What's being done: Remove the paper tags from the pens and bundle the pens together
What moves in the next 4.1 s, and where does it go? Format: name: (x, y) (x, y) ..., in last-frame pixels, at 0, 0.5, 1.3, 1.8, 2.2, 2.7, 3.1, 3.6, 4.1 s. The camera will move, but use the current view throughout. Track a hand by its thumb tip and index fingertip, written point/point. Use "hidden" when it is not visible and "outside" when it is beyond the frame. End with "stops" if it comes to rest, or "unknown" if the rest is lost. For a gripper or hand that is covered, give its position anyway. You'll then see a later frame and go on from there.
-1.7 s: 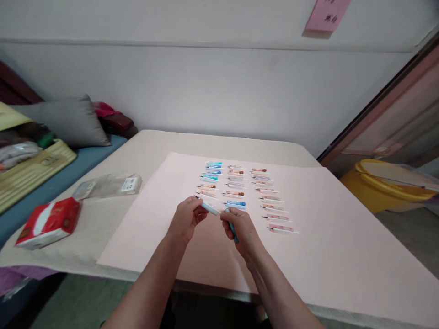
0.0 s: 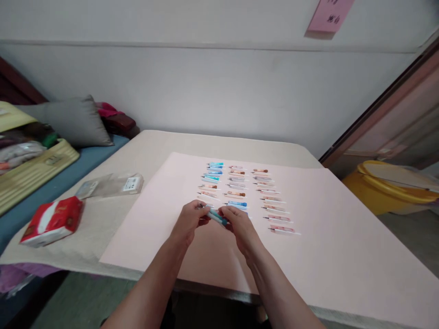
light blue pen barrel: (213, 216) (205, 217) (200, 227) stops
teal pen top section: (221, 218) (208, 216) stops
thin white pen refill: (212, 211) (206, 220) (205, 222) (205, 222) (205, 222) (205, 222) (205, 222) (205, 222) hidden
left hand: (212, 207)/(209, 208) (203, 210)/(199, 212) (194, 225)/(193, 215) (193, 228)/(195, 216) (181, 217)/(178, 208) (178, 214)/(179, 216) (189, 210)/(186, 215) (183, 286)/(185, 288) outside/(125, 322)
right hand: (224, 207)/(221, 213) (237, 202)/(235, 203) (241, 202)/(240, 203) (243, 200)/(242, 202) (244, 200)/(242, 202) (219, 225)/(217, 232) (194, 263)/(204, 250) (223, 325)/(222, 307) outside

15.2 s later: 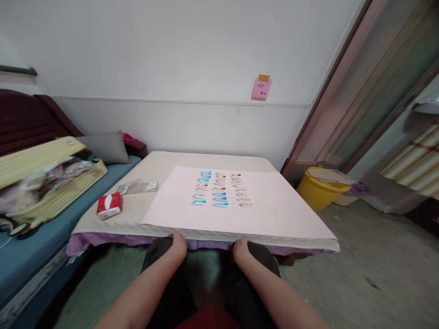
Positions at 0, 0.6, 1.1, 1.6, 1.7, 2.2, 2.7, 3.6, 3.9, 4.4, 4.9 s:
left hand: (189, 245)/(186, 239) (202, 254)/(199, 253) (207, 251)/(209, 252) (203, 182)/(200, 182) (200, 184)/(197, 185) (194, 191)/(192, 191) (197, 198)/(194, 198) (198, 200)/(196, 199) (195, 201)/(193, 198) (194, 200)/(192, 199) (191, 204)/(193, 203)

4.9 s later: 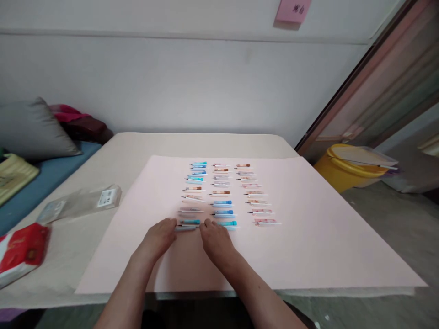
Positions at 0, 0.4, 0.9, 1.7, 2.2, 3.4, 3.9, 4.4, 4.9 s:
light blue pen barrel: (185, 229) (184, 231) (180, 239) (190, 212) (171, 211) (159, 208) (161, 209) (164, 207) (178, 212)
thin white pen refill: (191, 226) (191, 226) (191, 226) (191, 226) (191, 226) (188, 216) (184, 222) (185, 219) (191, 220)
left hand: (170, 235)/(175, 230) (171, 236)/(176, 232) (171, 226)/(172, 222) (176, 210)/(175, 208) (168, 207)/(168, 204) (156, 204)/(157, 201) (156, 204)/(157, 200) (161, 204)/(161, 201) (175, 207)/(175, 205)
right hand: (207, 231)/(203, 231) (202, 236)/(196, 233) (196, 243)/(192, 242) (199, 222)/(200, 223) (208, 218)/(207, 216) (199, 223)/(198, 228) (196, 227)/(195, 233) (200, 224)/(195, 228) (199, 224)/(195, 229)

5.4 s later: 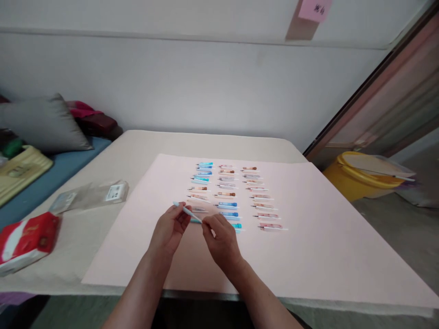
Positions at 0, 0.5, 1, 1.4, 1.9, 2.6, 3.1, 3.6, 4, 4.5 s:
light blue pen barrel: (184, 209) (191, 211) (191, 211) (195, 212) (173, 205) (159, 204) (165, 203) (169, 203) (176, 205) (178, 205)
thin white pen refill: (199, 220) (204, 222) (204, 222) (207, 223) (193, 211) (176, 207) (181, 210) (182, 212) hidden hidden
left hand: (183, 205)/(183, 203) (190, 207)/(191, 205) (188, 206)/(191, 205) (195, 207)/(197, 208) (173, 203)/(174, 203) (159, 201)/(159, 201) (167, 200)/(167, 202) (172, 199)/(173, 202) (178, 201)/(180, 204) (180, 201)/(182, 205)
right hand: (206, 223)/(202, 227) (206, 221)/(202, 225) (206, 220)/(202, 224) (206, 221)/(205, 224) (208, 215)/(207, 219) (197, 222)/(195, 223) (197, 223)/(196, 221) (198, 223)/(196, 223) stops

